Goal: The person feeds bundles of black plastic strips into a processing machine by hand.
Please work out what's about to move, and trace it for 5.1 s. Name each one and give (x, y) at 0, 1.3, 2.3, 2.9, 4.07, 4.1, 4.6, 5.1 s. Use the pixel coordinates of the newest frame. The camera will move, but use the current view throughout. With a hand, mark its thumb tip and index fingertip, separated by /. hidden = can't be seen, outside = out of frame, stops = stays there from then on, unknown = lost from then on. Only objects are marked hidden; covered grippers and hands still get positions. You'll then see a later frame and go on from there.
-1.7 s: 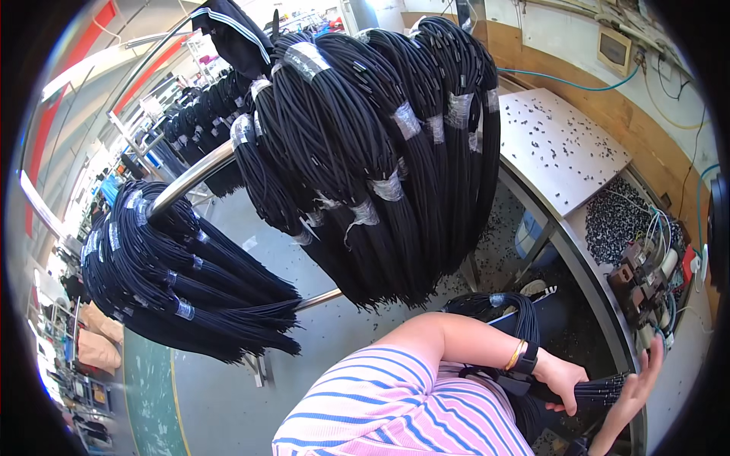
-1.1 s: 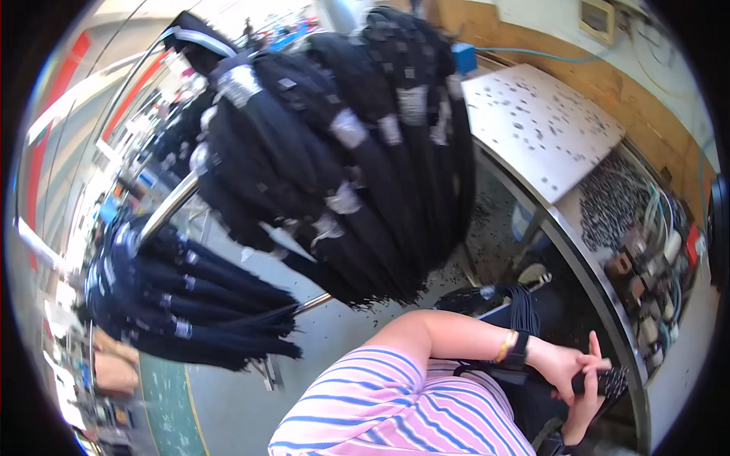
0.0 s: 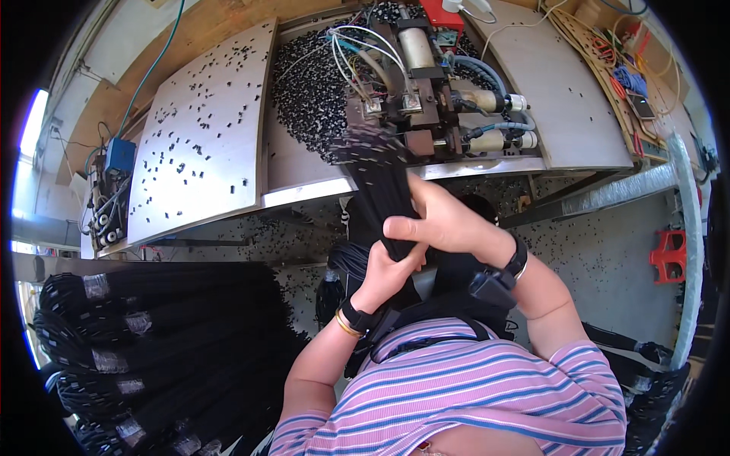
bundle of black strips: (382, 194) (342, 209) (334, 214) (333, 208) (333, 210) (336, 212) (331, 215) (330, 207)
left hand: (424, 248)/(421, 246) (398, 235)/(401, 230) (391, 234)/(391, 223) (391, 227)/(392, 219) (392, 229)/(394, 223) (394, 232)/(396, 226) (394, 233)/(393, 229) (389, 227)/(390, 223)
right hand: (385, 215)/(376, 191) (396, 203)/(387, 205) (394, 203)/(385, 209) (389, 198)/(382, 207) (381, 205)/(377, 212) (379, 209)/(375, 216) (389, 198)/(382, 204) (387, 190)/(380, 198)

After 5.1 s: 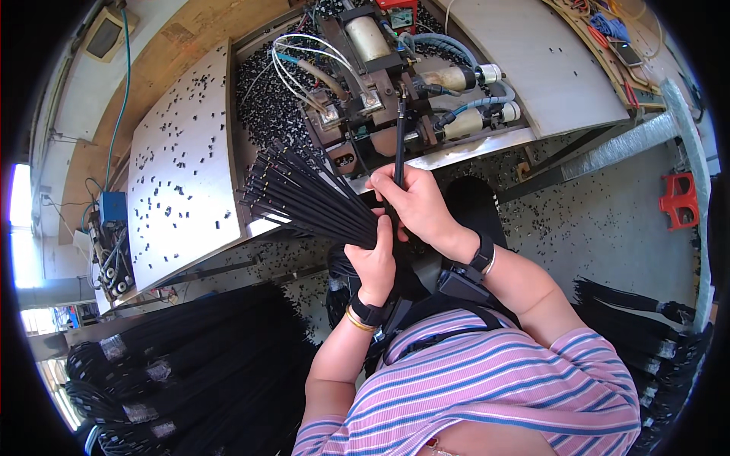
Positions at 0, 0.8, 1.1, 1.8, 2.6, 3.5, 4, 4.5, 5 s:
bundle of black strips: (319, 201) (337, 212) (329, 204) (321, 201) (313, 188) (317, 191) (326, 201) (319, 203) (314, 192)
bunch of black strips with stripped tips: (400, 148) (407, 164) (405, 157) (409, 157) (399, 143) (406, 152) (410, 159) (411, 162) (399, 147)
left hand: (385, 217)/(386, 212) (402, 238)/(401, 230) (396, 231)/(395, 223) (389, 226)/(388, 218) (381, 212)/(381, 207) (385, 217)/(385, 210) (394, 226)/(396, 220) (386, 225)/(385, 214) (380, 215)/(381, 208)
right hand: (378, 178)/(372, 187) (384, 195)/(377, 204) (380, 187)/(374, 197) (381, 192)/(376, 193) (374, 172)/(371, 181) (377, 183)/(374, 188) (377, 200)/(374, 204) (381, 190)/(375, 195) (372, 176)/(367, 182)

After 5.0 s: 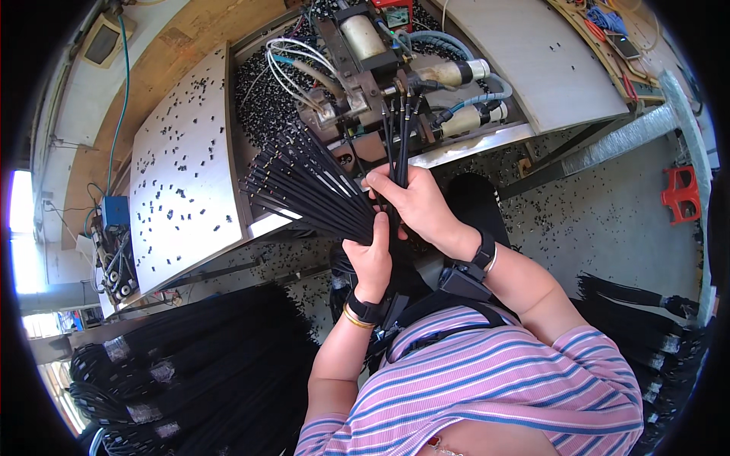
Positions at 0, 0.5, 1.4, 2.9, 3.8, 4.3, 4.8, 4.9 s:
bundle of black strips: (316, 192) (328, 208) (325, 212) (318, 213) (316, 202) (315, 195) (327, 209) (323, 206)
bunch of black strips with stripped tips: (399, 146) (416, 166) (417, 166) (409, 162) (403, 150) (399, 144) (417, 162) (411, 158)
left hand: (382, 214)/(383, 207) (394, 229)/(389, 214) (393, 229)/(389, 215) (385, 227)/(382, 214) (382, 217)/(378, 204) (383, 212)/(383, 204) (395, 228)/(391, 216) (393, 226)/(387, 211)
right hand: (373, 175)/(368, 181) (383, 197)/(379, 200) (379, 199)/(372, 200) (381, 193)/(378, 199) (373, 188)/(372, 195) (370, 181)/(366, 188) (385, 197)/(380, 197) (380, 194)/(376, 198)

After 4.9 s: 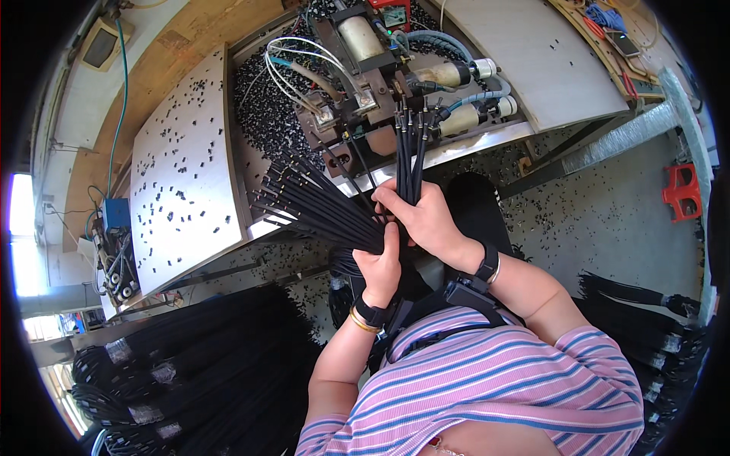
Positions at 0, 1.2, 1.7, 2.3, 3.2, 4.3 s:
bundle of black strips: (323, 206) (317, 197) (335, 197) (319, 200) (320, 209) (315, 206)
left hand: (393, 226)/(388, 211) (384, 218)/(381, 207) (398, 225)/(399, 219) (382, 223)/(380, 216) (385, 229)/(380, 213) (378, 224)/(378, 212)

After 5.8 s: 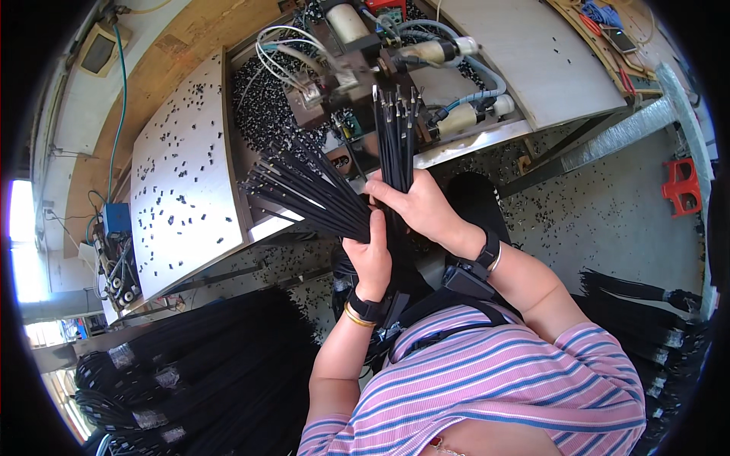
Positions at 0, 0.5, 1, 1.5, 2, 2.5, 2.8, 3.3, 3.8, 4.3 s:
bundle of black strips: (315, 196) (321, 222) (320, 225) (321, 226) (322, 227) (317, 228) (308, 224) (310, 219) (331, 215) (311, 216)
bunch of black strips with stripped tips: (396, 144) (411, 167) (420, 168) (425, 169) (427, 171) (413, 162) (396, 148) (396, 146) (411, 165) (406, 154)
left hand: (377, 214)/(377, 206) (386, 233)/(389, 229) (386, 235)/(388, 233) (386, 235)/(389, 234) (390, 236)/(394, 236) (385, 237)/(388, 236) (374, 230)/(379, 228) (376, 227)/(379, 222) (393, 233)/(389, 218) (376, 226)/(376, 213)
right hand: (371, 187)/(371, 191) (391, 203)/(386, 199) (388, 210)/(383, 207) (393, 211)/(389, 204) (395, 213)/(398, 203) (382, 202)/(380, 206) (369, 191)/(369, 200) (368, 187)/(370, 198) (379, 210)/(380, 206) (374, 194)/(373, 197)

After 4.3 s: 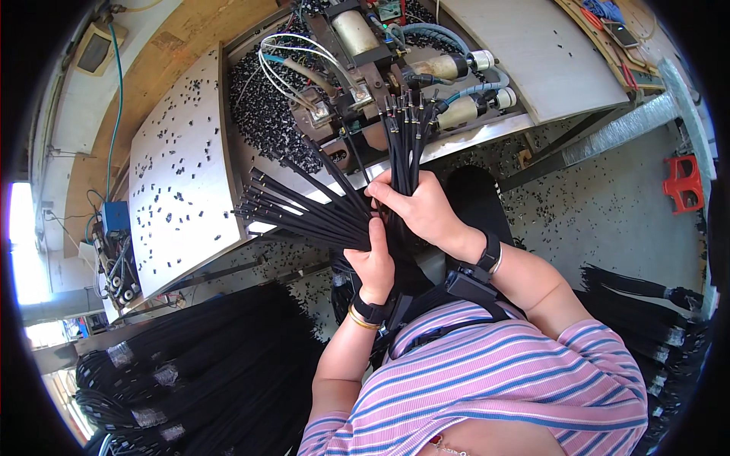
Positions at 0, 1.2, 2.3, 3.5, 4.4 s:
bundle of black strips: (310, 211) (296, 197) (303, 197) (318, 199) (313, 207)
bunch of black strips with stripped tips: (405, 148) (396, 132) (398, 135) (395, 144) (409, 149)
left hand: (375, 220)/(375, 207) (360, 206)/(364, 193) (366, 207)/(371, 200) (380, 215)/(378, 200) (376, 217)/(379, 205)
right hand: (373, 189)/(371, 192) (363, 173)/(362, 179) (368, 176)/(366, 178) (371, 192)/(372, 194) (377, 187)/(375, 192)

